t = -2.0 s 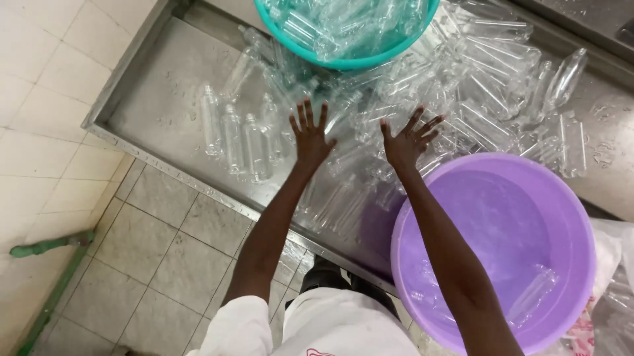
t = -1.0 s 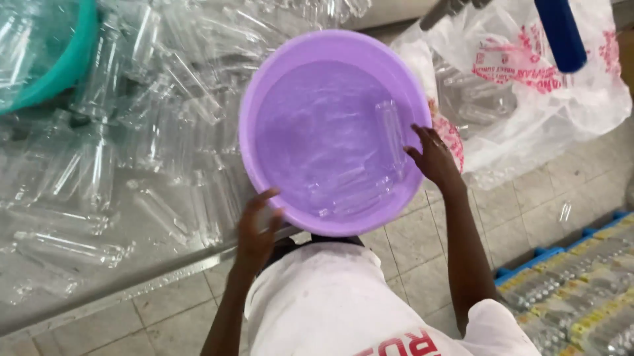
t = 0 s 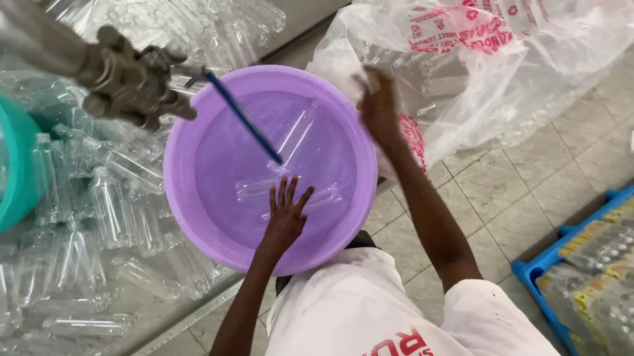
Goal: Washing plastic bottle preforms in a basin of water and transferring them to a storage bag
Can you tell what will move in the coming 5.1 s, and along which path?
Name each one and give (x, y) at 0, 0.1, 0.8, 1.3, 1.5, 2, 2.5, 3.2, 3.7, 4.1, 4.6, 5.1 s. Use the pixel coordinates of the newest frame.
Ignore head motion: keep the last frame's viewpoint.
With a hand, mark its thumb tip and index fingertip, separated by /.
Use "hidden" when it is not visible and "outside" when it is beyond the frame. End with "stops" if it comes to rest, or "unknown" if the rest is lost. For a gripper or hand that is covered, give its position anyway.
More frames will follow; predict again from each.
clear plastic bottle: hidden hidden (371, 113) (304, 164) (319, 188) (331, 166) (313, 146) (318, 146) (312, 139) (305, 138) hidden hidden
bunch of clear plastic bottles: (289, 193) (285, 193) (285, 185) (284, 184) (284, 193) (292, 184) (275, 171) (272, 156) stops
left hand: (304, 218)/(314, 188) (303, 218)/(310, 187) (302, 197)/(277, 177) (291, 185)/(273, 176) (276, 174)/(282, 177) (285, 145)/(287, 130) (250, 228)/(260, 202) (271, 188)/(254, 138) (262, 165)/(224, 139) (271, 165)/(234, 150) (273, 156)/(236, 149) (272, 156)/(235, 151)
right hand: (366, 94)/(378, 73) (381, 90)/(384, 70) (396, 121)/(384, 71) (306, 184)/(289, 148) (308, 222)/(270, 196) (324, 220)/(285, 193) (292, 182)/(287, 142) (289, 170)/(305, 133) (282, 160)/(302, 124) (277, 155)/(294, 123) (274, 156)/(288, 122) (275, 154)/(289, 121)

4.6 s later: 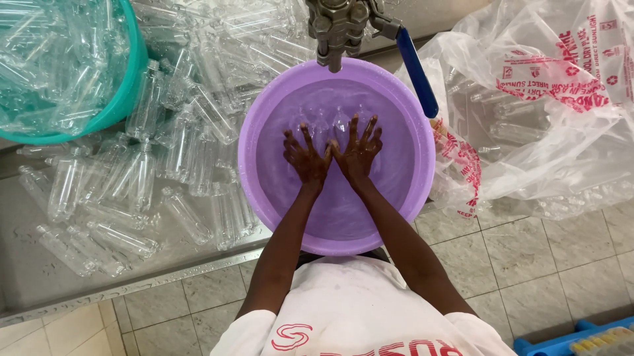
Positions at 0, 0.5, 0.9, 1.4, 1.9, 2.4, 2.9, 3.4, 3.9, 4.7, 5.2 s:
bunch of clear plastic bottles: (332, 138) (332, 139) (331, 139) (331, 139) (331, 140) (330, 139) (330, 139) (330, 139) (329, 140) (329, 144) (332, 171)
left hand: (330, 144)/(302, 124) (330, 143)/(301, 126) (329, 141)/(299, 126) (330, 141)/(298, 127) (330, 142)/(300, 128) (330, 142)/(299, 128) (331, 144)/(298, 128) (330, 142)/(298, 127) (330, 143)/(298, 127) (330, 148)/(296, 127) (310, 150)/(315, 150)
right hand: (332, 143)/(357, 115) (333, 141)/(358, 115) (332, 142)/(357, 115) (332, 142)/(356, 117) (332, 140)/(357, 115) (333, 141)/(357, 116) (332, 139)/(358, 116) (332, 139)/(356, 116) (332, 140)/(356, 116) (332, 144)/(355, 118) (333, 145)/(345, 132)

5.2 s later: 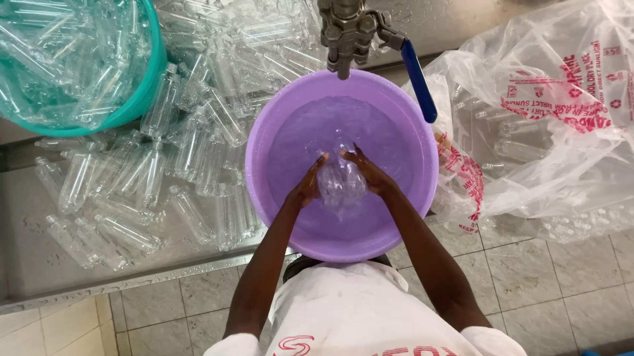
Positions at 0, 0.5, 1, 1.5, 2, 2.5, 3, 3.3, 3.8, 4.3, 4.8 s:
bunch of clear plastic bottles: (340, 178) (343, 185) (348, 199) (339, 206) (344, 219) (354, 226) (342, 202) (336, 209) (333, 220) (323, 220) (341, 214)
left hand: (320, 156)/(324, 157) (329, 168)/(319, 169) (333, 179)/(319, 174) (308, 203)/(320, 170) (324, 194)/(300, 181) (338, 212)/(317, 197) (320, 173)/(301, 173) (296, 194)/(325, 182) (314, 205)/(292, 187) (297, 198)/(306, 190) (293, 226)/(297, 189)
right hand: (343, 152)/(355, 142) (384, 211)/(357, 171) (363, 171)/(371, 167) (360, 177)/(363, 178) (369, 188)/(364, 197) (364, 204)/(368, 205) (382, 237)/(366, 185) (356, 202)/(357, 189) (351, 211)/(336, 205) (350, 216)/(350, 207) (378, 225)/(376, 194)

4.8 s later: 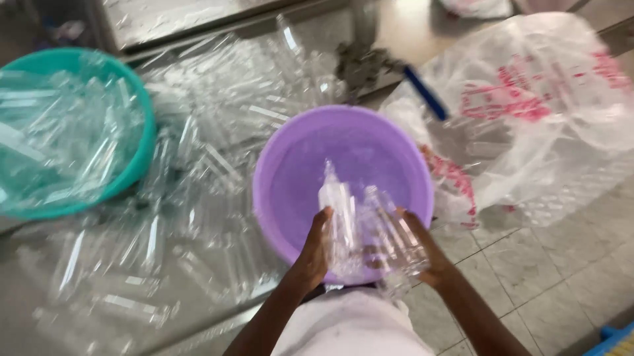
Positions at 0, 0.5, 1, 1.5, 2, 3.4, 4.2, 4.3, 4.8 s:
large clear plastic bag with red print: (515, 124) (515, 124) (515, 124) (515, 124) (515, 124) (569, 95) (520, 121) stops
bunch of clear plastic bottles: (369, 232) (354, 233) (340, 245) (213, 194) (197, 138) hidden hidden hidden hidden
left hand: (327, 254)/(323, 218) (284, 222)/(306, 209) (279, 238)/(292, 222) (194, 181)/(166, 176) (228, 159)/(194, 137) (481, 87)/(470, 91) (457, 129)/(441, 96) (466, 127)/(440, 95) (487, 119)/(453, 114)
right hand: (408, 234)/(392, 209) (390, 261)/(386, 203) (366, 224)/(335, 227) (217, 167)/(238, 135) (342, 262)/(345, 234) (559, 132)/(547, 133) (483, 151)/(483, 142) (482, 148)/(482, 139) (479, 127)/(481, 126)

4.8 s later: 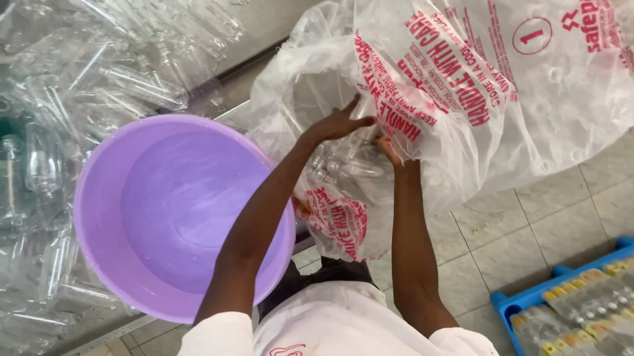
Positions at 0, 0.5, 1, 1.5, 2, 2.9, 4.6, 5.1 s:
large clear plastic bag with red print: (441, 109) (441, 109) (441, 109) (441, 109) (428, 118) (425, 106) (432, 113) (422, 121)
bunch of clear plastic bottles: (369, 133) (350, 142) (200, 239) (156, 229) stops
bunch of clear plastic bottles: hidden hidden hidden hidden hidden hidden (376, 102) (352, 128)
left hand: (384, 117)/(360, 91) (352, 174)/(333, 122) (189, 255)/(150, 239) (287, 249)/(262, 233) (364, 166)/(350, 156) (375, 148)/(356, 143) (372, 64)/(354, 33) (344, 101)/(320, 87)
right hand: (382, 122)/(388, 117) (402, 152)/(377, 147) (224, 256)/(228, 232) (281, 218)/(277, 202) (430, 164)/(406, 129) (362, 122)/(383, 81) (391, 126)/(396, 115) (366, 127)/(358, 118)

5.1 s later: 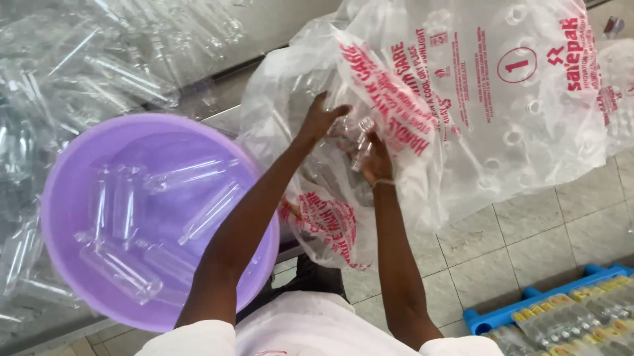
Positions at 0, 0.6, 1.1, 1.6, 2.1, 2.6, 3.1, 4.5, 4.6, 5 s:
bunch of clear plastic bottles: (355, 133) (206, 251) (152, 271) (156, 296) (183, 292) (212, 280) (195, 256) (199, 215) (195, 214) (184, 212)
left hand: (350, 106)/(326, 90) (191, 241)/(157, 190) (62, 276)/(85, 239) (120, 318)/(131, 269) (168, 320)/(168, 274) (175, 288)/(189, 284) (188, 290)/(124, 278) (209, 219)/(170, 212) (207, 215)/(170, 208) (209, 198)/(183, 196)
right hand: (370, 134)/(362, 124) (200, 265)/(227, 221) (206, 256)/(230, 220) (198, 302)/(160, 302) (228, 328)/(226, 285) (214, 276)/(245, 255) (201, 232)/(230, 214) (188, 227)/(221, 203) (181, 228)/(209, 201) (146, 248)/(171, 206)

